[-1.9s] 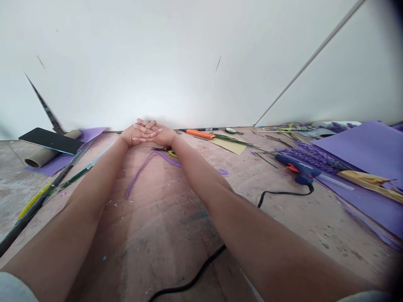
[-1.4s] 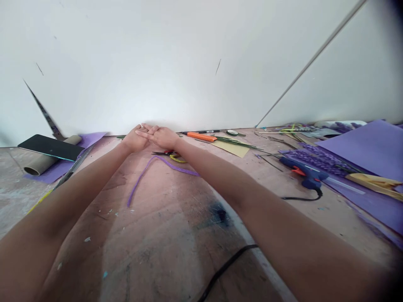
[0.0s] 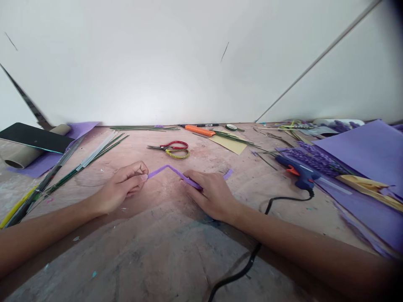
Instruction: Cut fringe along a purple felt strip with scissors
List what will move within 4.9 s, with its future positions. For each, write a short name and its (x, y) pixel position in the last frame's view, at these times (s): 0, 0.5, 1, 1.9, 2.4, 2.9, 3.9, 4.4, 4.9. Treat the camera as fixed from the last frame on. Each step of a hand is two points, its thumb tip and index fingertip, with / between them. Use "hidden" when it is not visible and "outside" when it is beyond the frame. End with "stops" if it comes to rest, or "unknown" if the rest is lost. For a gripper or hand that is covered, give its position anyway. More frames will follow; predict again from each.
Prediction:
long purple felt strip: (177, 172) (181, 181) (179, 190) (165, 188) (159, 192) (158, 194) (159, 195) (159, 194) (163, 188)
black smartphone: (37, 138) (37, 138) (37, 138) (37, 138) (58, 139) (57, 139) (54, 138) (54, 138) (51, 134)
left hand: (146, 173)/(140, 182) (142, 176)/(134, 184) (154, 188)/(152, 192) (155, 183)/(154, 194) (74, 137)/(80, 128) unknown
right hand: (184, 182)/(187, 187) (190, 184)/(191, 182) (180, 192)/(173, 185) (161, 189)/(160, 187) (162, 191)/(163, 195) (163, 193)/(164, 197) (163, 194)/(161, 196) (163, 194)/(163, 196) (166, 189)/(162, 189)

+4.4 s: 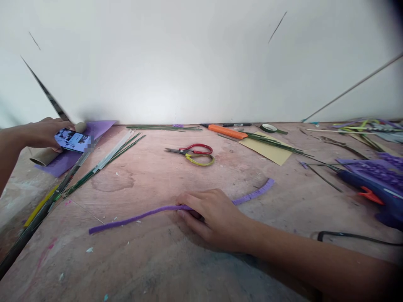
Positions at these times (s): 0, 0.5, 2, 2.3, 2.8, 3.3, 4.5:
long purple felt strip: (176, 207) (181, 201) (182, 209) (179, 214) (180, 216) (178, 213) (178, 222)
black smartphone: (72, 140) (64, 139) stops
right hand: (183, 212)/(182, 213) (186, 206)/(181, 205) (186, 211)/(179, 199) (188, 215)/(171, 196) (188, 218)/(172, 202) (188, 212)/(171, 182) (183, 226)/(170, 214)

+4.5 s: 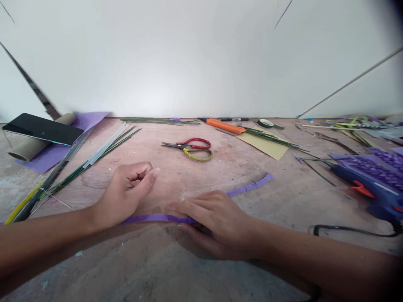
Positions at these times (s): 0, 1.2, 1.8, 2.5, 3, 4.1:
long purple felt strip: (176, 220) (179, 203) stops
left hand: (157, 172)/(147, 188) (171, 208)/(174, 207) (171, 205)/(173, 202) (174, 204)/(169, 203) (174, 207)/(169, 203) (175, 207)/(165, 202)
right hand: (182, 224)/(168, 211) (184, 206)/(185, 203) (186, 209)/(181, 203) (186, 206)/(186, 201) (187, 208)/(178, 200) (188, 208)/(179, 200)

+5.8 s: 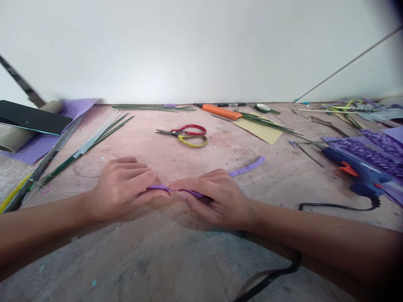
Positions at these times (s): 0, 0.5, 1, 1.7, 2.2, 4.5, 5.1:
long purple felt strip: (173, 190) (174, 188) (173, 190) (195, 173) (219, 184) (178, 193) (187, 180)
green floral wire stem: hidden hidden hidden hidden hidden (106, 162) (150, 207)
left hand: (167, 191)/(155, 190) (167, 191)/(154, 189) (165, 186)/(154, 186) (142, 178)/(148, 190) (138, 165)/(153, 165) (128, 139)/(132, 144) (162, 195)/(161, 206)
right hand: (183, 192)/(170, 187) (182, 194)/(169, 183) (184, 189)/(176, 187) (206, 168)/(212, 178) (236, 203)/(243, 209) (257, 210)/(253, 214) (223, 144)/(239, 176)

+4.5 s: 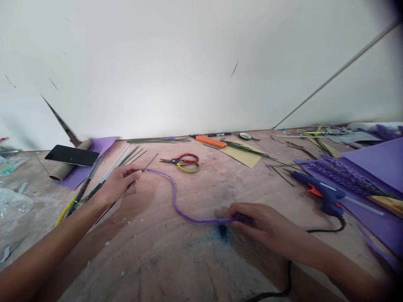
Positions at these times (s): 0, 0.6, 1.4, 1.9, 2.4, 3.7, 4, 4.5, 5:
long purple felt strip: (178, 210) (176, 200) stops
green floral wire stem: (128, 188) (159, 215) (161, 213) (162, 212) (162, 209) (159, 207) (164, 209) (164, 209) (161, 213)
left hand: (143, 172)/(144, 174) (165, 209)/(165, 216) (162, 211)/(161, 222) (164, 212)/(158, 223) (160, 212)/(163, 215) (156, 207)/(159, 215) (159, 206)/(152, 228) (162, 211)/(164, 215) (164, 213)/(165, 216)
right hand: (231, 222)/(231, 225) (192, 182)/(203, 197) (189, 190)/(202, 205) (192, 195)/(198, 205) (193, 195)/(199, 206) (190, 204)/(195, 210) (191, 209)/(194, 213) (198, 192)/(197, 207) (188, 201)/(201, 219)

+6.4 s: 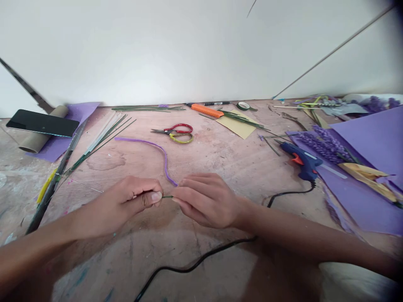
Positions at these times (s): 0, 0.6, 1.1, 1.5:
green floral wire stem: (156, 197) (148, 190) (141, 187) (139, 183)
left hand: (162, 192)/(147, 209) (156, 191)/(162, 194) (155, 187)/(150, 197) (155, 183)/(156, 183)
right hand: (176, 196)/(172, 199) (174, 191)/(174, 198) (174, 189)/(170, 191) (177, 175)/(189, 193)

